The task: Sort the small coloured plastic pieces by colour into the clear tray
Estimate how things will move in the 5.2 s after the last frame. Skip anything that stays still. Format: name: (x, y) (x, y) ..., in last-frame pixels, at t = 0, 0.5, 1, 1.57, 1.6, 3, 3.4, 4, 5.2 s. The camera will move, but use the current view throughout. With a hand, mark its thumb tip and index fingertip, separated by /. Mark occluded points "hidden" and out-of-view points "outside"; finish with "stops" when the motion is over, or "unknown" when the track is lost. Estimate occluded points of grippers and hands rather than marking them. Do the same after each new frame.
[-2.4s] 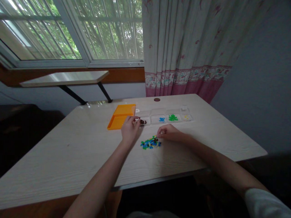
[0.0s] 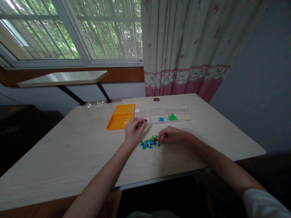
small brown plastic piece: hidden (159, 137) (155, 131) (154, 129) (154, 129) (141, 118) hidden hidden hidden
small brown plastic piece: hidden hidden hidden hidden hidden hidden (159, 137) (155, 129) (149, 123)
left hand: (146, 123)/(146, 121) (135, 120)/(134, 117) (155, 134)/(155, 133) (153, 131)/(153, 131) (153, 131)/(153, 130) (141, 120)/(140, 119) (135, 119)/(134, 120) (154, 133)/(153, 130) (148, 125)/(148, 123)
right hand: (162, 143)/(159, 142) (160, 138)/(158, 138) (156, 132)/(156, 132) (156, 131)/(155, 130) (157, 131)/(155, 129) (160, 139)/(158, 139) (160, 138)/(159, 138) (155, 130)/(155, 130) (160, 139)/(156, 140)

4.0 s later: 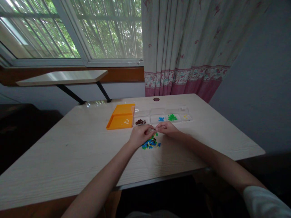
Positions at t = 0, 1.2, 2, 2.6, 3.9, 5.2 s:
small brown plastic piece: (156, 129) (149, 123) (145, 121) hidden hidden hidden
small brown plastic piece: hidden hidden (157, 138) (157, 132) (149, 123) hidden
left hand: (155, 132)/(153, 130) (148, 125)/(148, 123) (145, 123)/(145, 121) (140, 122)/(141, 120) (149, 126)/(148, 124) (137, 119)/(136, 117)
right hand: (155, 130)/(155, 130) (160, 139)/(156, 140) (160, 138)/(158, 138) (159, 132)/(158, 132) (158, 139)/(155, 139) (162, 138)/(159, 138)

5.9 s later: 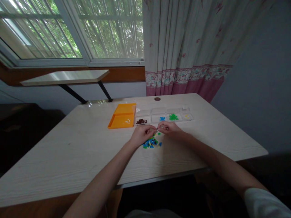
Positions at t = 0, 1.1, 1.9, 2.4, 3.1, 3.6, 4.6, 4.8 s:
small brown plastic piece: (157, 129) (146, 120) hidden hidden hidden hidden hidden hidden
small green plastic piece: (159, 134) (160, 134) (157, 130) (156, 128) (163, 119) (166, 118) hidden hidden
small green plastic piece: (154, 135) (154, 135) (154, 135) hidden hidden hidden (154, 127) (155, 127)
left hand: (155, 131)/(156, 130) (145, 122)/(146, 120) (153, 131)/(153, 127) (154, 131)/(155, 129) (155, 135)/(153, 134) (153, 134)/(153, 133) (155, 129)/(154, 128) (156, 130)/(155, 129)
right hand: (159, 130)/(158, 129) (162, 135)/(160, 134) (159, 131)/(159, 132) (157, 131)/(157, 128) (163, 123)/(162, 120) (166, 121)/(165, 119) (160, 127)/(158, 124) (158, 130)/(156, 127)

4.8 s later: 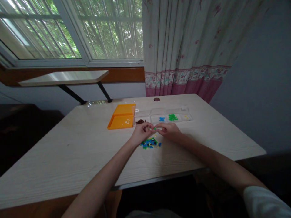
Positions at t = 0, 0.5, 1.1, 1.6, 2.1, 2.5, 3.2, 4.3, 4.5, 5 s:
small green plastic piece: (155, 128) (156, 127) (163, 120) (171, 112) hidden hidden hidden hidden hidden hidden
small yellow plastic piece: hidden hidden hidden hidden (154, 128) (156, 129) (164, 120) (189, 114) hidden hidden
left hand: (156, 130)/(154, 129) (156, 133)/(155, 129) (153, 135)/(154, 135) (153, 132)/(153, 132) (154, 129)/(153, 129) (156, 131)/(155, 130) (153, 136)/(151, 137) (150, 135)/(151, 137) (151, 132)/(152, 134) (152, 130)/(152, 130)
right hand: (157, 130)/(156, 127) (158, 128)/(157, 126) (163, 122)/(161, 120) (172, 114)/(171, 112) (164, 123)/(162, 122) (157, 131)/(156, 130) (166, 121)/(165, 120) (191, 114)/(190, 114) (189, 111)/(189, 112) (156, 132)/(156, 133)

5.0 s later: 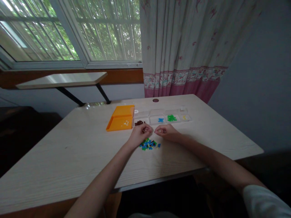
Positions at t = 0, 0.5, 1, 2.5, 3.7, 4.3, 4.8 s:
small white plastic piece: (152, 130) (155, 131) (155, 129) (125, 119) hidden hidden hidden
small white plastic piece: hidden hidden hidden (154, 138) (154, 130) (147, 124) (147, 123)
left hand: (151, 131)/(151, 131) (155, 133)/(153, 132) (155, 132)/(154, 131) (125, 119)/(124, 120) (154, 132)/(154, 131) (147, 126)/(147, 124) (146, 125)/(146, 123)
right hand: (156, 133)/(155, 134) (156, 132)/(155, 133) (157, 130)/(157, 130) (157, 138)/(155, 139) (156, 132)/(155, 131) (163, 145)/(159, 143) (162, 144)/(159, 144)

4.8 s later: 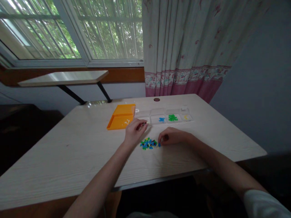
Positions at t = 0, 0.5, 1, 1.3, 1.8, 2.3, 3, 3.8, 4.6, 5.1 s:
small blue plastic piece: hidden (158, 139) (156, 132) (155, 131) (154, 130) (165, 119) (164, 116) hidden hidden hidden
small blue plastic piece: (159, 145) (159, 145) (159, 145) (159, 145) (159, 145) (157, 138) (155, 128) (155, 129) (164, 118) (164, 117)
left hand: (147, 124)/(147, 123) (125, 119)/(125, 119) (154, 135)/(154, 133) (152, 132)/(153, 131) (153, 132)/(154, 130) (160, 148)/(161, 146) (154, 130)/(155, 129) (156, 131)/(154, 129) (141, 148)/(142, 144) (142, 147)/(146, 145)
right hand: (163, 144)/(159, 144) (160, 138)/(158, 139) (156, 133)/(156, 134) (155, 132)/(155, 132) (157, 132)/(156, 129) (166, 120)/(166, 118) (166, 119)/(165, 116) (157, 130)/(155, 129) (165, 121)/(164, 119) (166, 120)/(165, 118)

